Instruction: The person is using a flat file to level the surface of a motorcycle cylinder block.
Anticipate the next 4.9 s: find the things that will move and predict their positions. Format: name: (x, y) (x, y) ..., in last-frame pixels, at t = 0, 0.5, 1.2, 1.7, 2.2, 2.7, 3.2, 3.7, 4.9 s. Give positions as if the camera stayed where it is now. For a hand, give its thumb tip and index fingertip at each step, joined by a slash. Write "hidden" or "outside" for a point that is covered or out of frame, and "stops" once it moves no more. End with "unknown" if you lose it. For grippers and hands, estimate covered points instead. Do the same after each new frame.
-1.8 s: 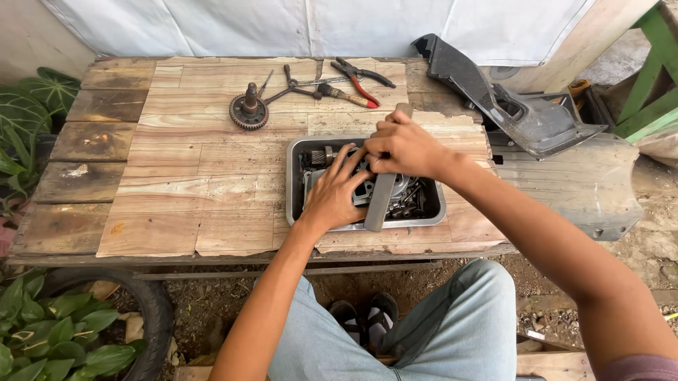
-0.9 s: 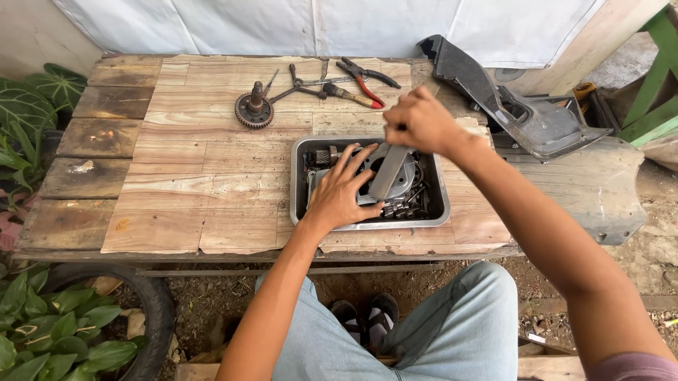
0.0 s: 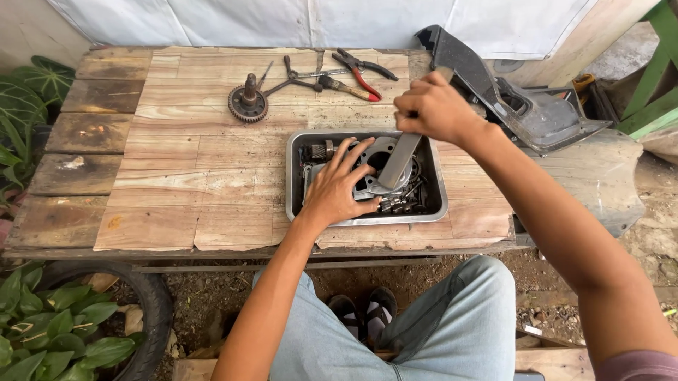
long flat wooden wire brush: (415, 128) (399, 158) (401, 146) (394, 160) (398, 146) (397, 156) (396, 151) (399, 148) (426, 126)
right hand: (397, 124)/(412, 117) (379, 152)/(395, 149) (383, 137)/(397, 132) (370, 158)/(385, 155) (379, 138)/(394, 134) (378, 150)/(394, 145) (375, 145)/(392, 140) (380, 141)/(397, 136) (409, 117)/(427, 117)

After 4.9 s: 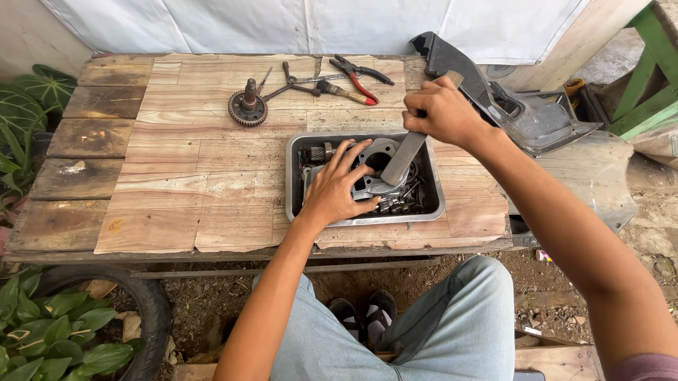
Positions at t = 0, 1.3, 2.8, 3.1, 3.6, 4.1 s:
long flat wooden wire brush: (422, 128) (414, 138) (389, 151) (392, 149) (401, 157) (407, 161)
right hand: (406, 120)/(422, 119) (395, 130)/(413, 129) (369, 150)/(385, 142) (374, 147)/(389, 139) (381, 149)/(397, 146) (389, 151)/(408, 147)

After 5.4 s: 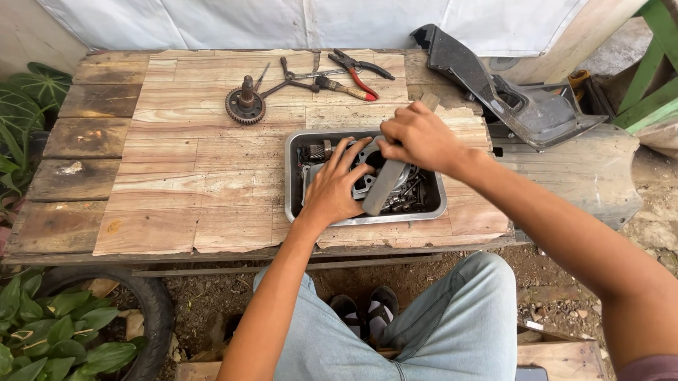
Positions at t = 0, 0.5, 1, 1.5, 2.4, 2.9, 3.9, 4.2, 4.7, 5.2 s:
long flat wooden wire brush: (400, 155) (407, 151) (413, 139) (408, 156) (410, 142) (394, 154) (389, 145) (388, 142) (381, 160) (394, 137)
left hand: (376, 208)/(370, 174) (373, 206)/(370, 175) (376, 202)/(369, 173) (377, 202)/(373, 169) (375, 201)/(369, 145) stops
right hand: (378, 146)/(399, 144) (388, 141)/(410, 136) (390, 128)/(414, 129) (386, 143)/(408, 144) (389, 131)/(409, 129) (374, 145)/(391, 143) (369, 131)/(376, 120) (370, 129)/(378, 117) (375, 130)/(381, 113) (375, 129)/(382, 113)

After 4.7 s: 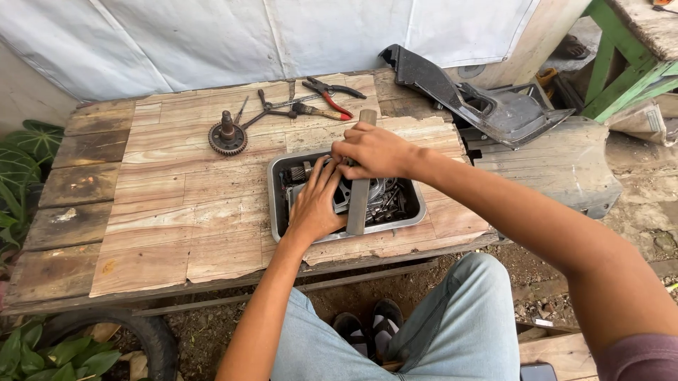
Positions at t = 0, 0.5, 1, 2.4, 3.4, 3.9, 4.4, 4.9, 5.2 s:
long flat wooden wire brush: (361, 173) (370, 150) (362, 169) (382, 161) (368, 172) (381, 147) (408, 117) (400, 170) (397, 152)
left hand: (356, 216)/(346, 159) (358, 217)/(346, 163) (351, 211)/(343, 163) (360, 210)/(350, 186) (357, 213)/(347, 187) (358, 213)/(348, 187) (359, 209)/(349, 187) (363, 207)/(352, 184) (360, 206)/(353, 166)
right hand: (352, 146)/(355, 130) (351, 144)/(356, 129) (340, 162)/(347, 155) (359, 158)/(366, 148) (344, 171)/(352, 162) (359, 143)/(366, 133) (389, 102)/(406, 100) (405, 199)/(409, 159) (391, 161)/(390, 164)

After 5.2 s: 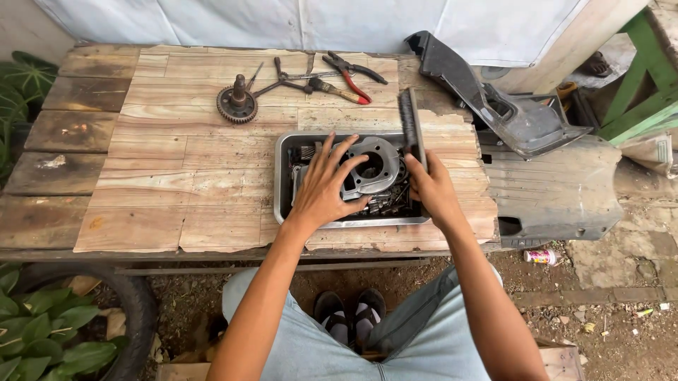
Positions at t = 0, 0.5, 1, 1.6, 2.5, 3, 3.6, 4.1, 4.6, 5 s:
long flat wooden wire brush: (415, 148) (411, 153) (414, 153) (431, 155) (409, 155) (406, 152) (417, 152) (396, 167) (380, 171) (397, 167)
left hand: (368, 199)/(369, 156) (372, 198)/(338, 156) (367, 195)/(341, 159) (362, 190)/(353, 150) (351, 180)/(345, 136) (374, 213)/(343, 136) (374, 212)/(359, 138) (374, 208)/(347, 142) (378, 205)/(347, 149) (378, 208)/(352, 146)
right hand: (408, 156)/(405, 159) (400, 155)/(397, 161) (403, 159)/(401, 159) (415, 161)/(411, 162) (400, 158)/(395, 165) (397, 164)/(391, 165) (408, 162)/(404, 170) (387, 202)/(411, 165) (376, 193)/(390, 166) (389, 188)/(405, 166)

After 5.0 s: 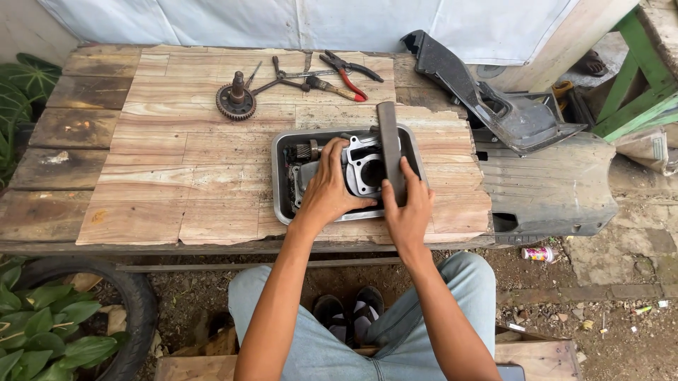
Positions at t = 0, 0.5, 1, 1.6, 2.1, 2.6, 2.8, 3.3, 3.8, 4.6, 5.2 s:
long flat wooden wire brush: (392, 162) (396, 164) (401, 164) (382, 175) (386, 175) (395, 174) (391, 180) (390, 181) (388, 190) (392, 134) (385, 151)
left hand: (374, 203)/(347, 142) (371, 200)/(347, 140) (354, 173)/(336, 147) (355, 174)/(345, 132) (357, 172)/(351, 130) (357, 167)/(351, 129) (358, 168)/(349, 127) (357, 164)/(349, 126) stops
right hand: (384, 183)/(399, 161) (390, 186)/(405, 164) (393, 186)/(409, 164) (377, 195)/(390, 172) (382, 196)/(395, 172) (387, 194)/(402, 171) (385, 199)/(401, 176) (384, 200)/(399, 178) (382, 211)/(398, 189) (384, 156)/(400, 131) (379, 171)/(393, 147)

